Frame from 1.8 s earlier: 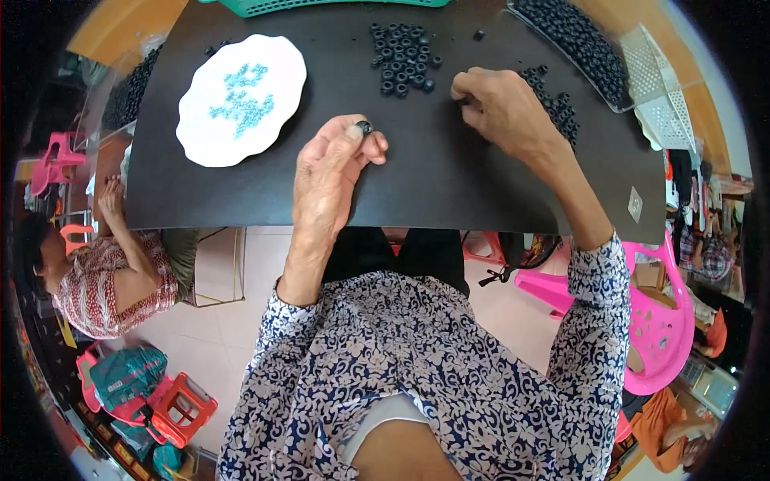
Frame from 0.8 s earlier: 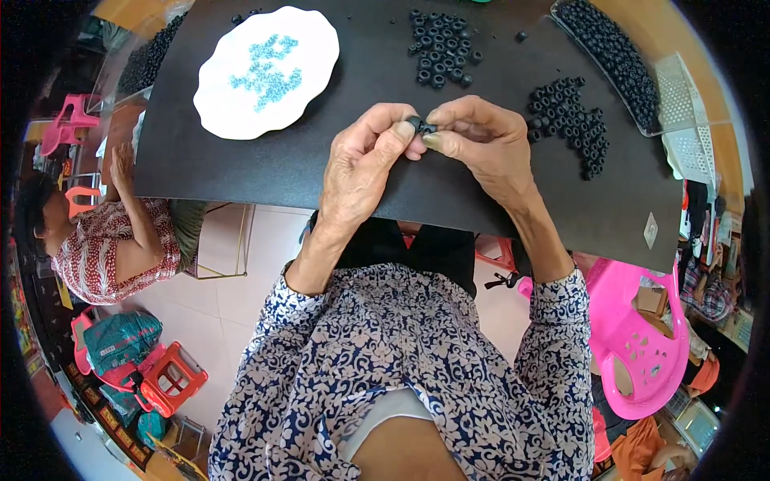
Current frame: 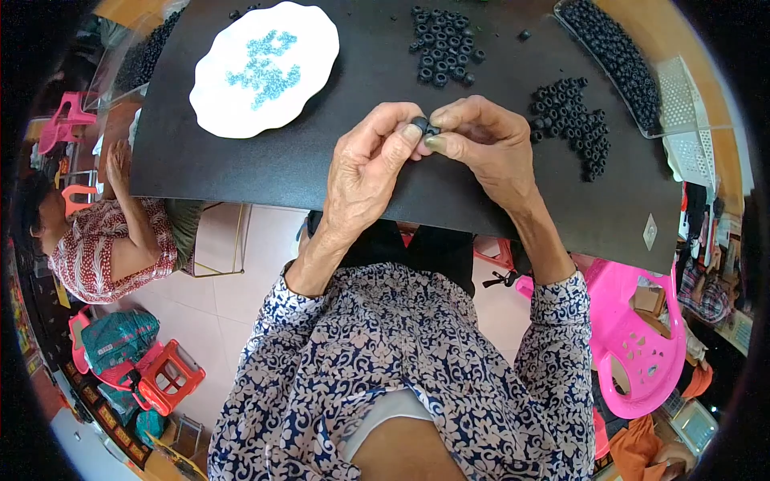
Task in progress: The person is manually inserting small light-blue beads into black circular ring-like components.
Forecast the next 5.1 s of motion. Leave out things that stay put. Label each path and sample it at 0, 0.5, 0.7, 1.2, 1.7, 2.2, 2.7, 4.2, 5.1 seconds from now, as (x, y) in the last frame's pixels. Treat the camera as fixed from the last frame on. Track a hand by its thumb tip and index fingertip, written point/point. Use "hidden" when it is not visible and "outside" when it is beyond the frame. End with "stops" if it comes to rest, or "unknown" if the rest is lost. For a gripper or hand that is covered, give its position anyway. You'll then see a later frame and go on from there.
black plastic ring: (420, 124) (422, 126) (423, 128) (421, 126) (419, 125) (428, 135) (434, 146) (435, 128) hidden
small black plastic insert: (432, 130) (433, 133) (435, 135) (434, 132) (432, 132) (437, 146) (440, 152) hidden hidden
left hand: (415, 126)/(424, 123) (416, 127)/(427, 125) (418, 128)/(428, 126) (416, 130)/(426, 126) (415, 128)/(427, 124) (421, 135)/(436, 136) (428, 142)/(443, 144) (423, 125)/(442, 135) (422, 129)/(432, 135)
right hand: (435, 147)/(437, 129) (435, 147)/(441, 130) (439, 142)/(439, 130) (437, 148)/(437, 130) (436, 146)/(438, 131) (439, 160)/(444, 142) (438, 166)/(428, 134) (441, 137)/(430, 120) (607, 32)/(610, 23)

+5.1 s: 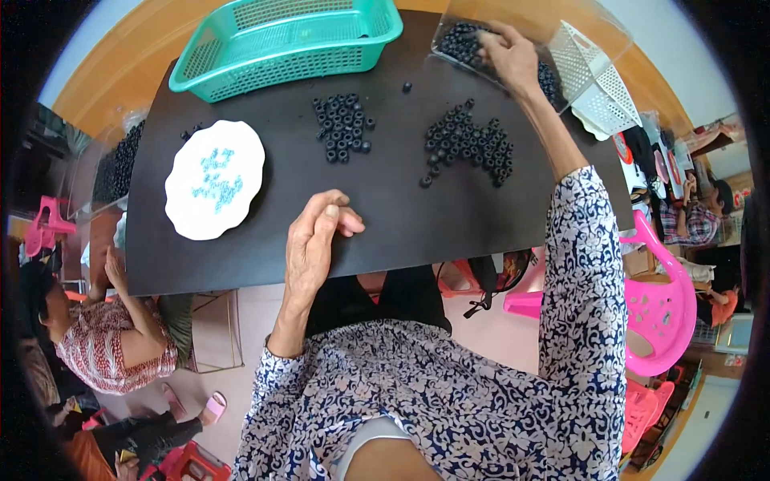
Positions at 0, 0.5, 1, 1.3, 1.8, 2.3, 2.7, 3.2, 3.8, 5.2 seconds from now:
black plastic ring: (407, 87) (403, 87) (354, 151) (326, 190) (319, 197) (327, 212) (314, 222) (315, 228) (314, 225) (297, 213)
left hand: (330, 203)/(345, 203) (335, 209)/(347, 207) (329, 201)/(343, 196) (319, 195)/(333, 184) (319, 206)/(317, 194) (323, 212)/(331, 203) (317, 230)/(323, 218) (325, 237)/(321, 223) (323, 235)/(319, 222) (297, 217)/(305, 207)
right hand: (469, 42)/(472, 31) (412, 83)/(408, 73) (364, 161)/(355, 142) (339, 198)/(329, 180) (341, 203)/(326, 188) (344, 218)/(327, 202) (280, 168)/(272, 167) (230, 156)/(225, 155) (230, 160)/(226, 159) (325, 194)/(319, 182)

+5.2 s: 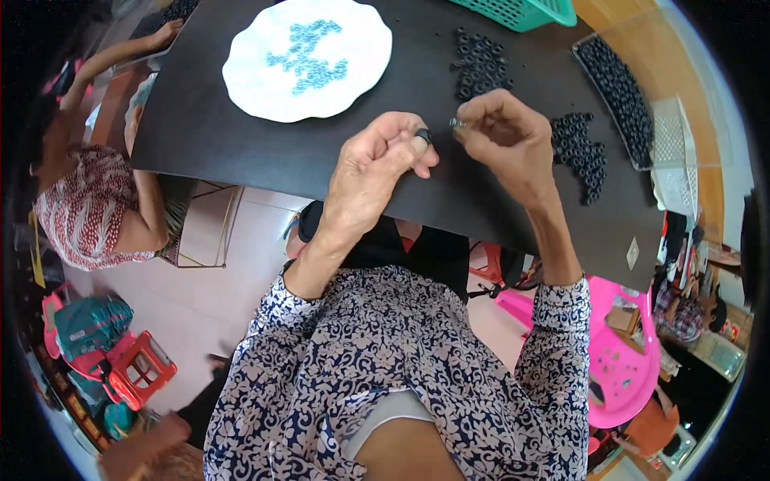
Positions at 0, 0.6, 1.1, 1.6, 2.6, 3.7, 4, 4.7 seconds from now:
black plastic ring: (423, 136) (443, 140) (446, 132) (452, 133) (450, 152) (449, 147) (448, 141) (421, 124)
small light-blue bead: (455, 123) (454, 144) hidden hidden hidden hidden hidden hidden
left hand: (419, 140)/(428, 134) (441, 148)/(447, 137) (442, 135)/(452, 129) (449, 136)/(456, 132) (444, 157)/(451, 150) (444, 153)/(452, 147) (445, 145)/(452, 138) (417, 123)/(427, 120)
right hand: (459, 131)/(462, 117) (459, 155)/(459, 144) (464, 145)/(456, 127) (470, 139)/(460, 126) (516, 68)/(512, 59) (505, 80)/(498, 66) (484, 128)/(476, 118) (458, 124)/(455, 102)

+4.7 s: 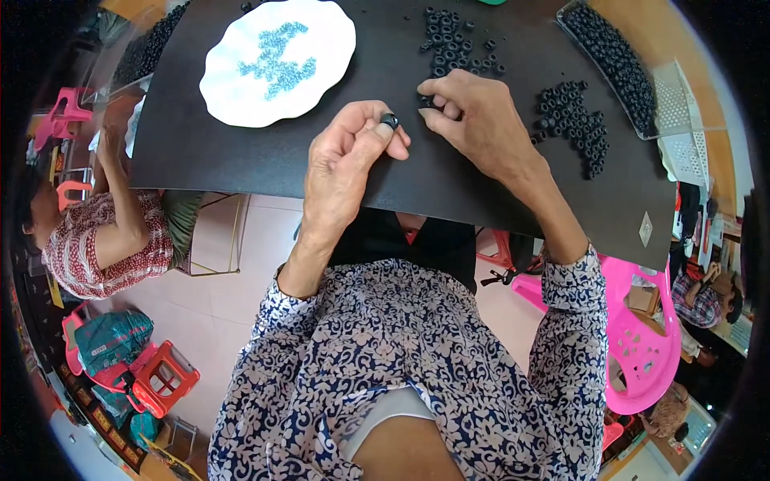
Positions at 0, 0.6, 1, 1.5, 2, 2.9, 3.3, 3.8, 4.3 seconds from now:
black plastic ring: (389, 121) (402, 125) (420, 137) (425, 140) (422, 142) (430, 163) (432, 158) (430, 146) (435, 161)
small black plastic insert: (426, 101) (435, 128) (440, 139) (438, 145) (436, 148) (436, 168) hidden hidden hidden
left hand: (383, 123)/(395, 116) (399, 131)/(408, 121) (415, 143)/(422, 132) (418, 149)/(426, 136) (417, 155)/(425, 136) (424, 159)/(440, 160) (430, 163)/(440, 158) (421, 147)/(439, 153) (432, 166)/(442, 157)
right hand: (433, 111)/(428, 87) (441, 142)/(441, 128) (442, 153)/(444, 136) (439, 158)/(441, 144) (445, 158)/(442, 143) (437, 182)/(427, 150) (438, 169)/(441, 145) (442, 157)/(432, 130) (443, 168)/(451, 146)

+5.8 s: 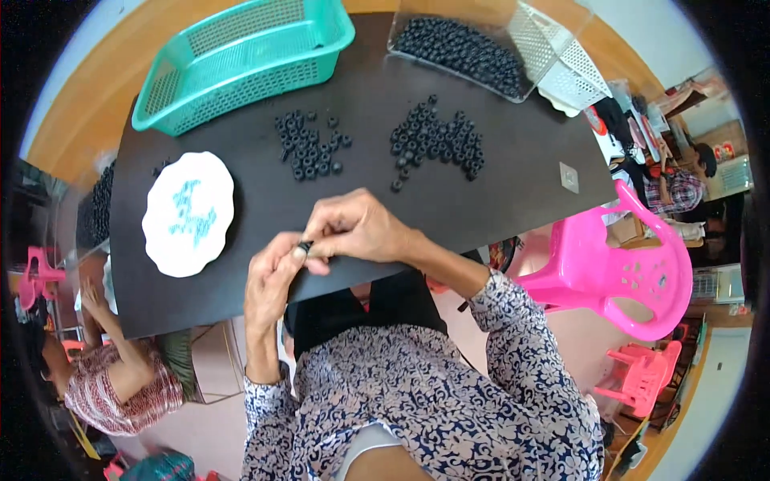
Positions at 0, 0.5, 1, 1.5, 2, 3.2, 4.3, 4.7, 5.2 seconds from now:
black plastic ring: (303, 247) (327, 183) (354, 124) (379, 75) (383, 77) hidden hidden hidden hidden
left hand: (304, 249)/(319, 244) (307, 245)/(319, 236) (308, 248)/(319, 239) (308, 253)/(318, 243) (307, 251)/(319, 245) (313, 252)/(322, 243) (299, 229)/(297, 210) (295, 224)/(300, 213) (307, 219)/(307, 215)
right hand: (318, 253)/(316, 245) (398, 84)/(398, 72) (349, 108)/(345, 104) (340, 131)/(339, 125) (384, 83)/(381, 72) (331, 129)/(322, 121) (312, 226)/(305, 211) (313, 223)/(305, 209) (317, 220)/(313, 207)

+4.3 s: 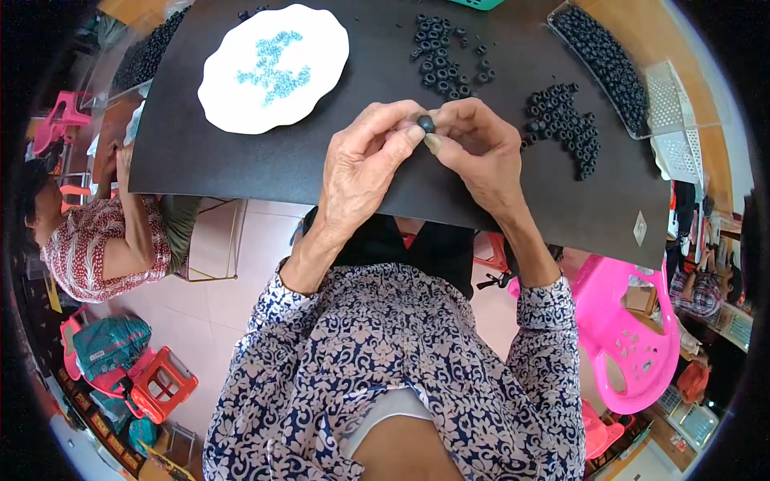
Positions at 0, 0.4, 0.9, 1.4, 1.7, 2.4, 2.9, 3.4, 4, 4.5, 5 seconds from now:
black plastic ring: (425, 124) (431, 126) (429, 122) (420, 123) (422, 127) (434, 147) (393, 141) (400, 152) (403, 155) (403, 157) (388, 144)
left hand: (418, 135)/(421, 116) (414, 129)/(421, 120) (426, 130)/(423, 127) (417, 129)/(425, 123) (408, 125)/(429, 125) (423, 146)/(435, 142) (386, 153)/(390, 148) (398, 163)/(395, 149) (401, 168)/(398, 151) (401, 170)/(399, 150) (381, 148)/(384, 138)
right hand: (431, 139)/(432, 121) (433, 137)/(432, 119) (434, 137)/(442, 121) (437, 140)/(439, 121) (431, 148)/(431, 115) (439, 157)/(436, 131) (320, 68)/(291, 75) (321, 55)/(299, 64) (295, 63)/(284, 61) (286, 68)/(285, 60) (365, 81)/(359, 69)

